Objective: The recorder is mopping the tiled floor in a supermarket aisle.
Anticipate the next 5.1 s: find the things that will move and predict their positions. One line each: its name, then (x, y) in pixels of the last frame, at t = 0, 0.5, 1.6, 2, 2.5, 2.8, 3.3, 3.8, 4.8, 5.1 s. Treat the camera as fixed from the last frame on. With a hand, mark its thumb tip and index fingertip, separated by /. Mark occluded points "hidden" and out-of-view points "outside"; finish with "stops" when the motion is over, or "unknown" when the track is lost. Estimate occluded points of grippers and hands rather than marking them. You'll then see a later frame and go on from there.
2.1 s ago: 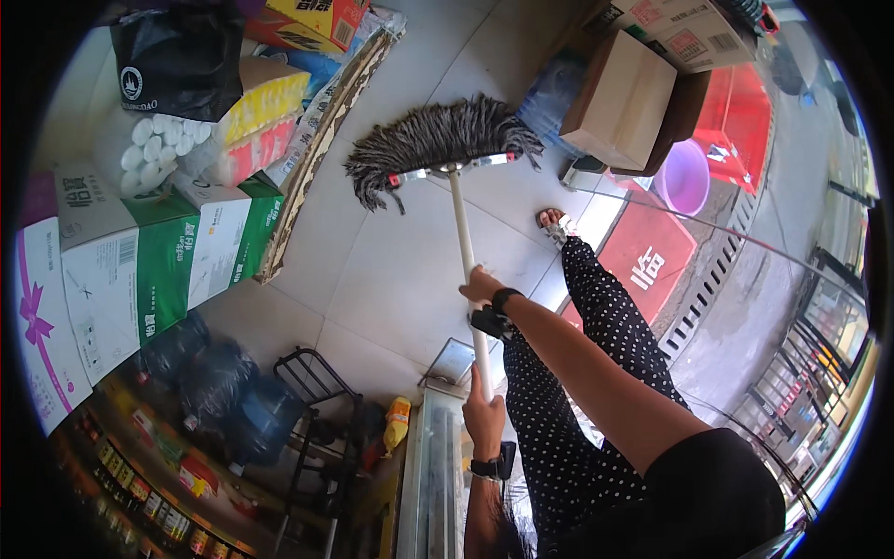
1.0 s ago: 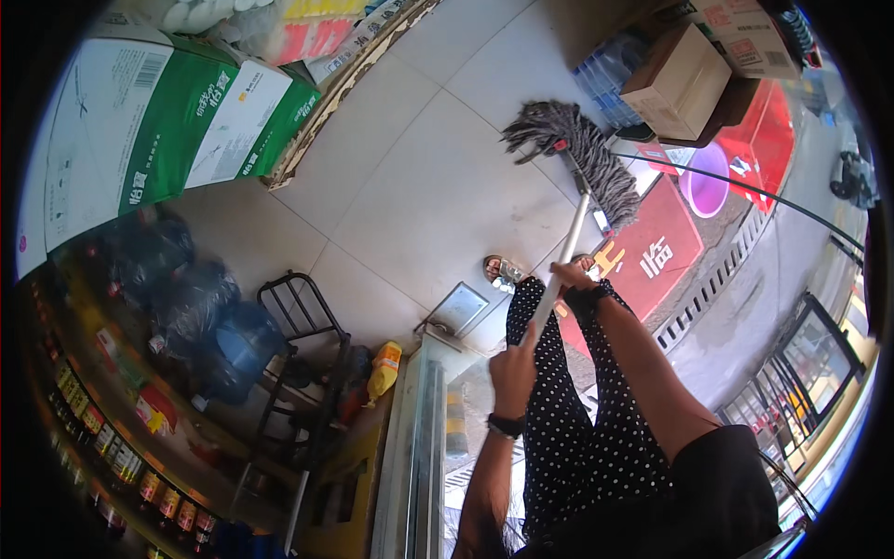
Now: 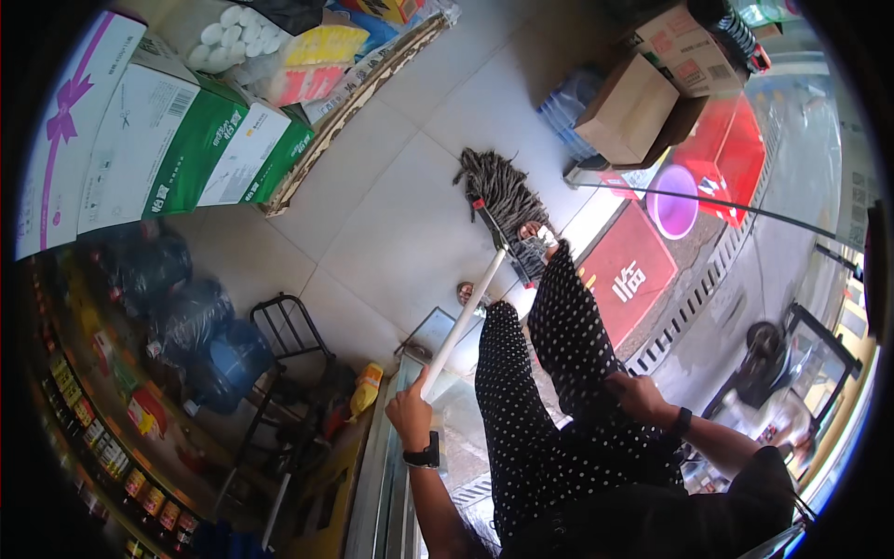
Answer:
string mop with white handle: (506, 238) (521, 228) (522, 232) (522, 231) (518, 232) (518, 227) (498, 246) (508, 235) (450, 321) (451, 310)
left hand: (416, 394)/(425, 369) (427, 394)/(437, 368) (475, 396)/(475, 370) (474, 395)/(474, 368) (467, 400)/(467, 372) (458, 391)/(458, 368) (466, 395)/(461, 386) (524, 391)/(504, 373) (473, 486)/(464, 466) (509, 476)/(492, 456)
right hand: (610, 386)/(611, 383) (633, 419)/(647, 416) (729, 316)/(715, 345) (705, 333)/(696, 334) (654, 393)/(652, 386) (629, 400)/(628, 394) (546, 326)/(545, 320) (504, 292)/(504, 304) (455, 395)/(466, 396) (471, 387)/(488, 380)

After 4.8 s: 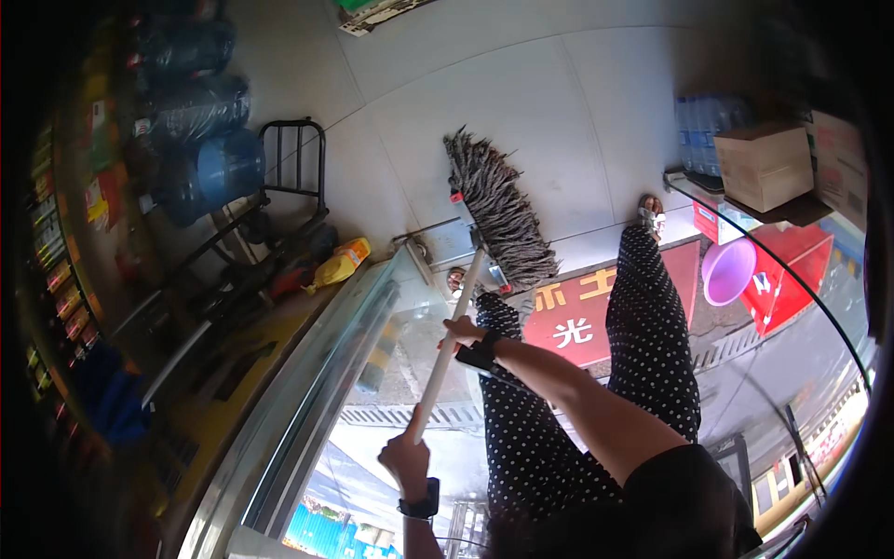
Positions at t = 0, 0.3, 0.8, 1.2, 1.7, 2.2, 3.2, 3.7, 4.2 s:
string mop with white handle: (486, 236) (495, 225) (525, 179) (578, 75) (516, 113) (457, 211) (641, 71) (559, 163) (529, 258)
left hand: (413, 439)/(415, 410) (459, 448)/(454, 416) (440, 398)/(439, 363) (570, 295)/(551, 267) (529, 348)/(506, 325) (493, 446)/(476, 419) (640, 297)/(622, 259) (556, 416)/(543, 381) (501, 471)/(491, 438)
right hand: (441, 320)/(451, 327) (464, 321)/(484, 323) (478, 287)/(481, 281) (568, 167)/(588, 163) (515, 220)/(537, 205) (476, 320)/(491, 298) (608, 164)/(620, 162) (544, 285)/(564, 267) (498, 362)/(518, 354)

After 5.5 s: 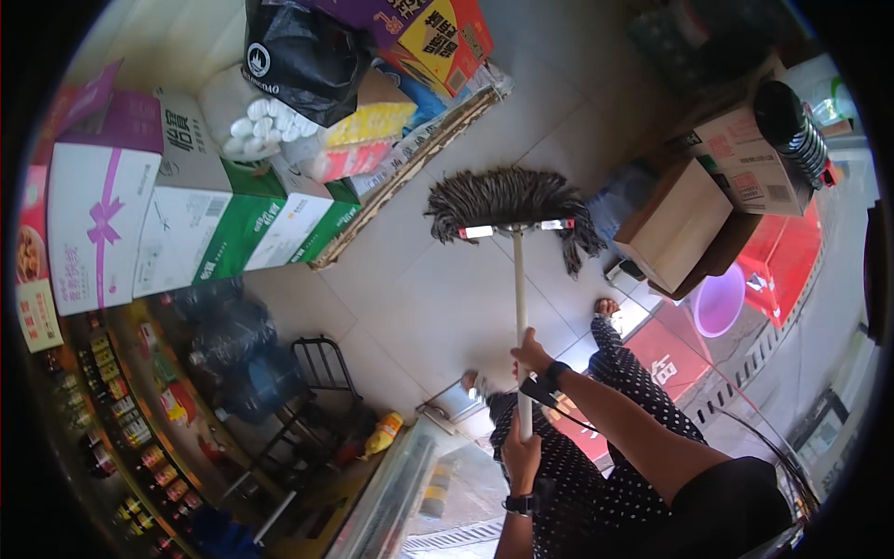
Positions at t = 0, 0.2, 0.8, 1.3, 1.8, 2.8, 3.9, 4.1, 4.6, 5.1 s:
string mop with white handle: (517, 224) (526, 225) (523, 143) (543, 144) (577, 76) (595, 54) outside outside outside (600, 43)
left hand: (532, 434)/(514, 408) (503, 441)/(490, 412) (414, 279)/(422, 244) (358, 246)/(386, 214) (442, 106)/(463, 89) (467, 106)/(470, 87) outside outside (567, 45)/(553, 42) (521, 62)/(520, 56)
right hand: (510, 350)/(524, 337) (499, 357)/(512, 345) (461, 214)/(468, 220) (435, 205)/(444, 206) (496, 112)/(497, 117) (507, 90)/(513, 100) outside/(577, 1) (579, 0)/(585, 6) (545, 58)/(555, 77) (532, 76)/(536, 93)

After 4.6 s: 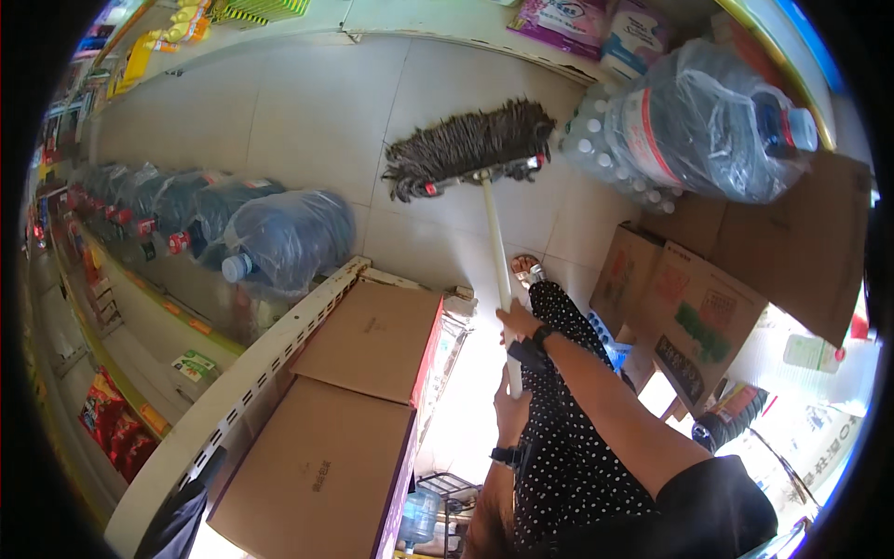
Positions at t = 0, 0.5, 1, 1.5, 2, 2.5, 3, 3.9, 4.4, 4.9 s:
string mop with white handle: (482, 169) (539, 256) (492, 195) (424, 89) (414, 90) (436, 60) (441, 87) (431, 219) (347, 154) (269, 109)
left hand: (526, 393)/(509, 367) (507, 459)/(497, 428) (540, 411)/(517, 385) (512, 278)/(482, 250) (422, 295)/(413, 268) (456, 252)/(437, 214) (508, 236)/(488, 211) (572, 368)/(547, 366) (481, 272)/(449, 267) (338, 132)/(330, 148)
right hand: (495, 311)/(509, 307) (502, 383)/(509, 380) (506, 343)/(519, 330) (468, 206)/(477, 215) (433, 220)/(446, 196) (456, 173)/(469, 171) (503, 167)/(512, 168) (531, 315)/(543, 299) (466, 222)/(459, 215) (353, 137)/(359, 135)

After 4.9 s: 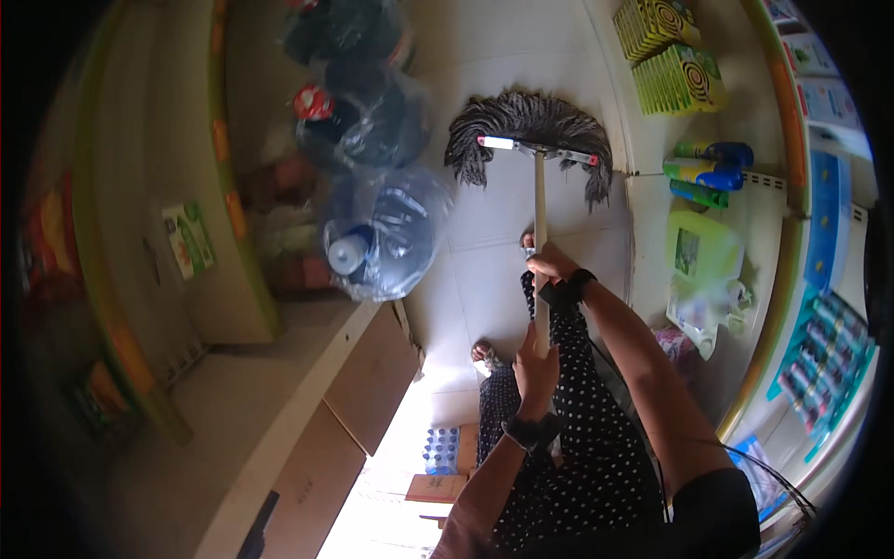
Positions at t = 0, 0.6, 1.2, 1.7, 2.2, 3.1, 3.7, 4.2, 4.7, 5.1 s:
string mop with white handle: (539, 147) (512, 52) (506, 35) outside outside outside (444, 34) (481, 137) (483, 140) (484, 90)
left hand: (552, 345)/(531, 323) (541, 189)/(551, 200) (553, 158)/(557, 167) (489, 74)/(493, 87) outside outside (506, 150)/(492, 155) (513, 306)/(499, 308) (502, 329)/(489, 318) (517, 268)/(511, 265)
right hand: (529, 264)/(532, 267) (529, 158)/(536, 165) (543, 146)/(555, 140) (497, 78)/(513, 74) outside outside (505, 131)/(518, 131) (517, 269)/(534, 269) (494, 305)/(500, 315) (506, 253)/(513, 260)

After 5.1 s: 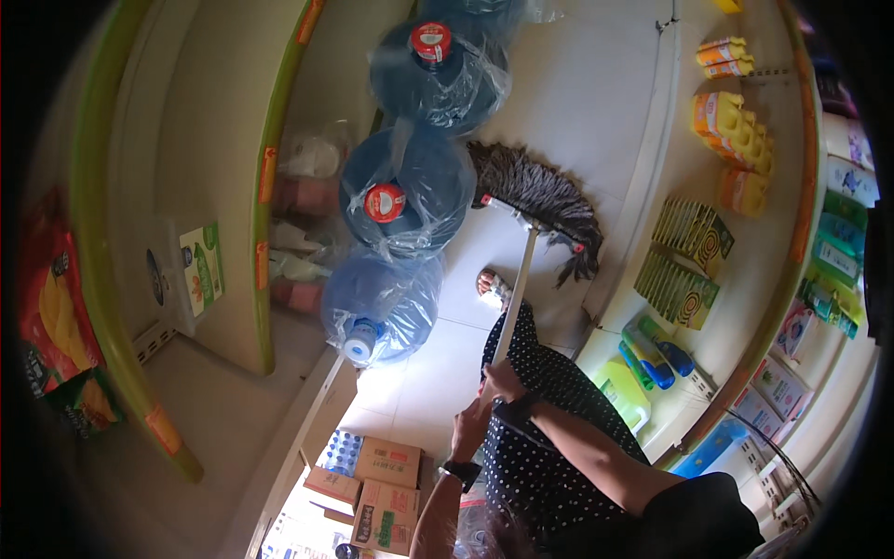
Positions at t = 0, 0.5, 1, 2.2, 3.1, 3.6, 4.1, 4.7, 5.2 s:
string mop with white handle: (535, 222) (596, 103) (605, 48) outside outside outside outside (597, 15) outside
left hand: (489, 405)/(484, 394) (568, 241)/(559, 227) (607, 170)/(592, 157) (652, 1)/(646, 1) outside outside outside (660, 51)/(634, 57) (642, 9)/(628, 11)
right hand: (479, 368)/(482, 374) (553, 203)/(556, 213) (571, 163)/(579, 170) (620, 18)/(633, 29) outside outside outside (597, 102)/(602, 107) (599, 48)/(608, 60)

